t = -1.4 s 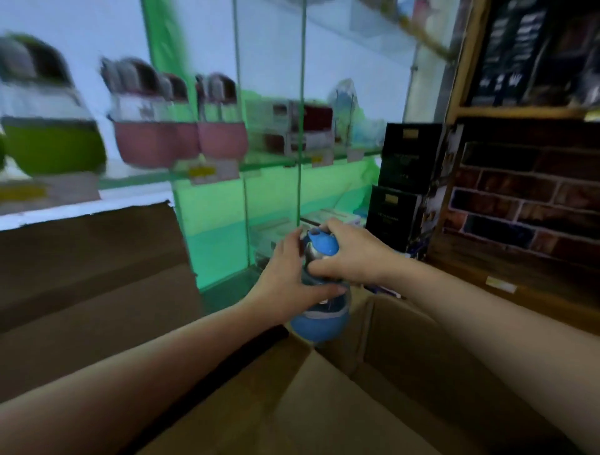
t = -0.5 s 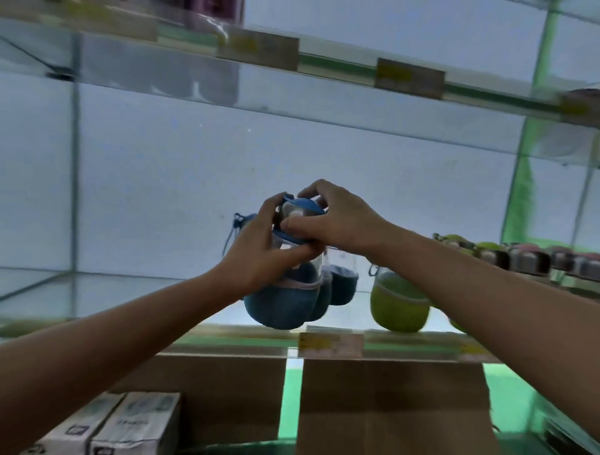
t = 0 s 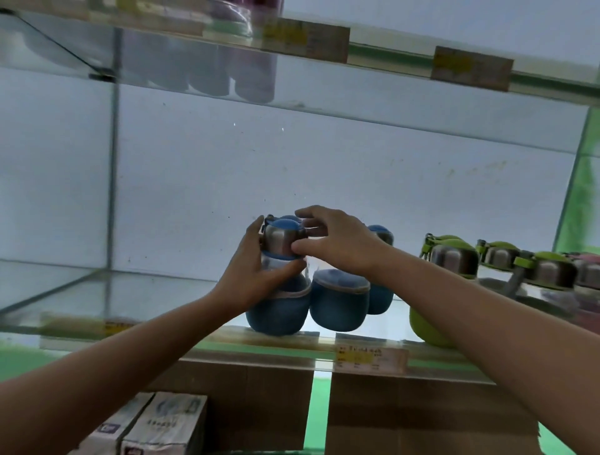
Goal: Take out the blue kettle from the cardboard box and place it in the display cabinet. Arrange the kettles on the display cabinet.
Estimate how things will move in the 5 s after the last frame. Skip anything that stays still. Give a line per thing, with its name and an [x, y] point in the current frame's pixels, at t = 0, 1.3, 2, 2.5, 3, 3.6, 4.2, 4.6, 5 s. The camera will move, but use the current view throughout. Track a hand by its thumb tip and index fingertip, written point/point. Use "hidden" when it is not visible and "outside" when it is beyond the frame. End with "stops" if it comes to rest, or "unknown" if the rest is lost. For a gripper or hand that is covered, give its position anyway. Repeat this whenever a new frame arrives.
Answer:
left hand: [310, 264]/[276, 214] outside outside/[598, 351] outside outside outside outside outside outside
right hand: [290, 243]/[291, 209] outside outside outside outside outside outside outside outside

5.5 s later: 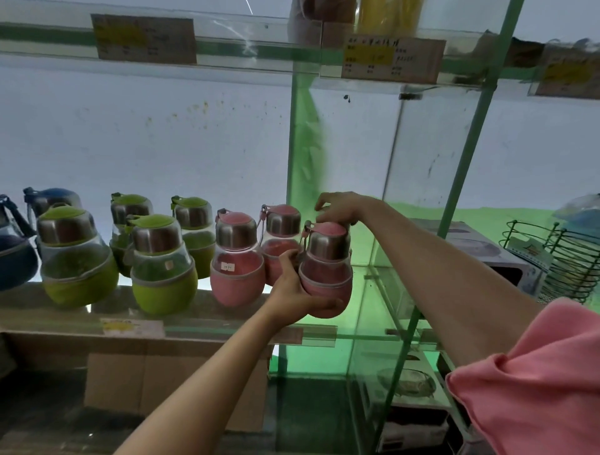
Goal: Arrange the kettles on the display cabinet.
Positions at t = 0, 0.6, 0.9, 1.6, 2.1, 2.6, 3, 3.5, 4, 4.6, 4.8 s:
pink-sleeved glass bottle: [236, 260] [236, 260] [236, 260] [236, 260] [232, 257] [263, 265] [270, 267] [266, 266] [264, 267] [243, 260] [243, 260]
pink-sleeved glass bottle: [281, 244] [281, 244] [281, 244] [281, 244] [276, 249] [278, 237] [273, 229] [259, 226] [260, 225] [227, 230] [227, 230]
pink-sleeved glass bottle: [334, 235] [325, 229] [324, 227] [323, 228] [305, 233] stops
left hand: [338, 304]/[302, 250] [339, 306]/[305, 249] [343, 307]/[309, 251] [348, 302]/[307, 246] [250, 268]/[205, 232] [285, 281]/[245, 246] [295, 283]/[255, 248] [293, 279]/[251, 245] [290, 282]/[245, 245] [191, 264]/[127, 220] [188, 277]/[139, 232]
right hand: [317, 221]/[316, 211] [326, 227]/[318, 209] [322, 224]/[314, 207] [317, 222]/[311, 204] [259, 229]/[271, 210] [267, 225]/[265, 203] [270, 222]/[259, 205] [256, 219]/[249, 204] [262, 218]/[255, 202] [177, 219]/[191, 194] [181, 221]/[191, 202]

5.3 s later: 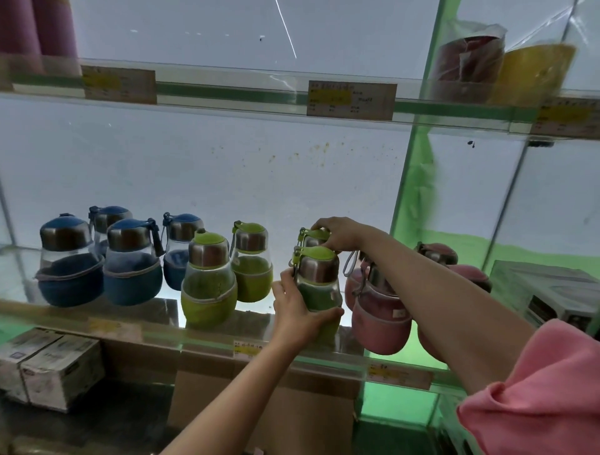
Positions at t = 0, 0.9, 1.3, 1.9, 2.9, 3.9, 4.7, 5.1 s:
blue-sleeved glass bottle: [131, 263] [131, 263] [131, 263] [131, 263] [132, 258] [172, 272] [187, 276] [172, 279]
blue-sleeved glass bottle: [182, 251] [182, 251] [182, 251] [182, 251] [169, 254] [182, 255] [184, 246] [151, 248]
green-sleeved glass bottle: [209, 281] [209, 279] [225, 284] [251, 286] [230, 290] stops
green-sleeved glass bottle: [251, 263] [247, 262] [260, 262] [258, 249] [235, 261] stops
green-sleeved glass bottle: [318, 293] [285, 280] stops
green-sleeved glass bottle: [319, 253] [285, 253] stops
left hand: [343, 309]/[299, 266] [228, 288]/[192, 253] [242, 298]/[209, 252] [273, 296]/[232, 257] [146, 257]/[113, 225] [176, 285]/[154, 262] [192, 302]/[180, 270] [152, 261]/[127, 244]
right hand: [313, 248]/[311, 230] [226, 245]/[252, 233] [250, 247]/[256, 226] [257, 243]/[257, 225] [171, 237]/[183, 221] [185, 236]/[203, 219] [201, 233]/[208, 218] [147, 223]/[174, 204]

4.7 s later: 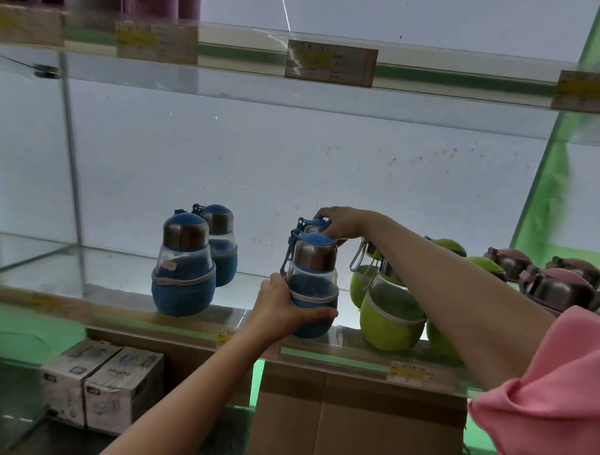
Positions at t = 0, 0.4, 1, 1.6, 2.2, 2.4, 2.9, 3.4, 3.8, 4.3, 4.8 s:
blue-sleeved glass bottle: [185, 265] [185, 265] [189, 266] [238, 273] [250, 273] [249, 273] [249, 272] [230, 273] [230, 273] [230, 273] hidden
blue-sleeved glass bottle: [219, 246] [219, 246] [217, 242] [250, 242] [255, 234] [253, 232] [253, 231] [256, 240] [258, 246] [258, 246] hidden
blue-sleeved glass bottle: [318, 251] [294, 252] stops
left hand: [334, 315]/[296, 278] [295, 267]/[253, 247] [199, 279]/[193, 255] [253, 285]/[201, 246] [254, 284]/[212, 243] [254, 284]/[210, 242] [255, 285]/[213, 238] [304, 221]/[270, 189] [419, 225]/[396, 192] [544, 276]/[518, 242] outside
right hand: [315, 238]/[313, 223] [267, 224]/[280, 205] [204, 227]/[218, 216] [239, 230]/[246, 221] [243, 224]/[258, 219] [242, 225]/[257, 218] [245, 224]/[259, 212] [282, 197]/[290, 186] [379, 209]/[379, 201] [514, 251]/[500, 234] outside

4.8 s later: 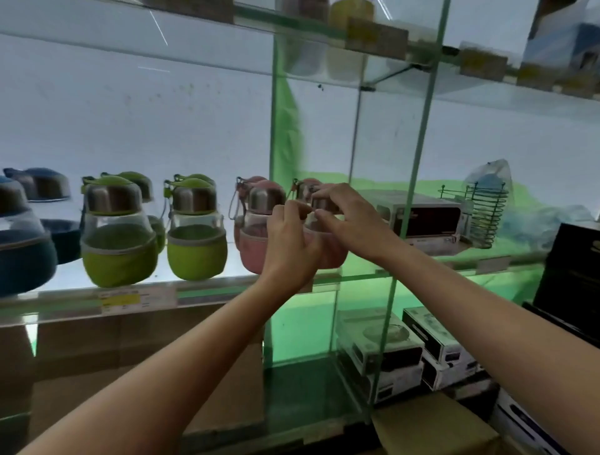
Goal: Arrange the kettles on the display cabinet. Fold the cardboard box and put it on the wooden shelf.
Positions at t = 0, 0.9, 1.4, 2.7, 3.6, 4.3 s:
large cardboard box with green and white flaps: [436, 430] [436, 430] [436, 430] outside outside outside
left hand: [317, 228]/[310, 212] [539, 360]/[538, 346] outside outside outside [425, 416]/[429, 405]
right hand: [316, 210]/[310, 194] [531, 340]/[521, 326] outside unknown

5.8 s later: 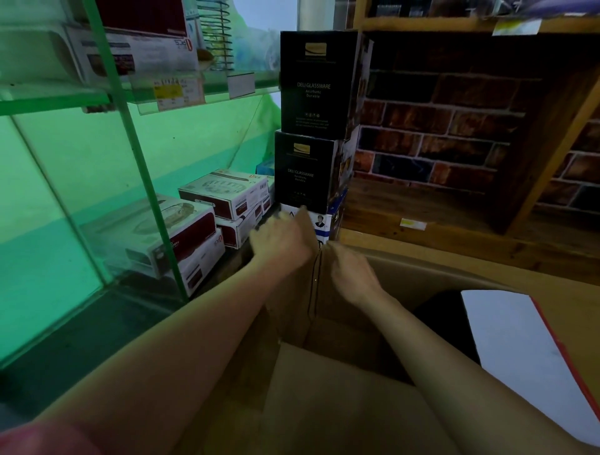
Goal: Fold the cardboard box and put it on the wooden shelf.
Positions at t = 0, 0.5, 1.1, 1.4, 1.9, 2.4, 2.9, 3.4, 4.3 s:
large cardboard box with green and white flaps: [398, 361] [418, 352] [405, 349] [397, 344] [385, 345] [402, 345] [409, 349] [406, 351] [427, 367]
left hand: [300, 247]/[286, 225] [359, 322]/[352, 315] [431, 303]/[423, 292] [503, 312]/[492, 279] [500, 307]/[490, 276] [507, 310]/[503, 282] [532, 302]/[532, 283] [501, 353]/[502, 326] [556, 427]/[547, 372]
right hand: [335, 264]/[327, 241] [405, 295]/[395, 271] [463, 299]/[460, 282] [513, 299]/[513, 290] [497, 276]/[507, 281] [522, 294]/[538, 255] [573, 323]/[533, 297] [548, 331]/[512, 320] [534, 338]/[494, 320]

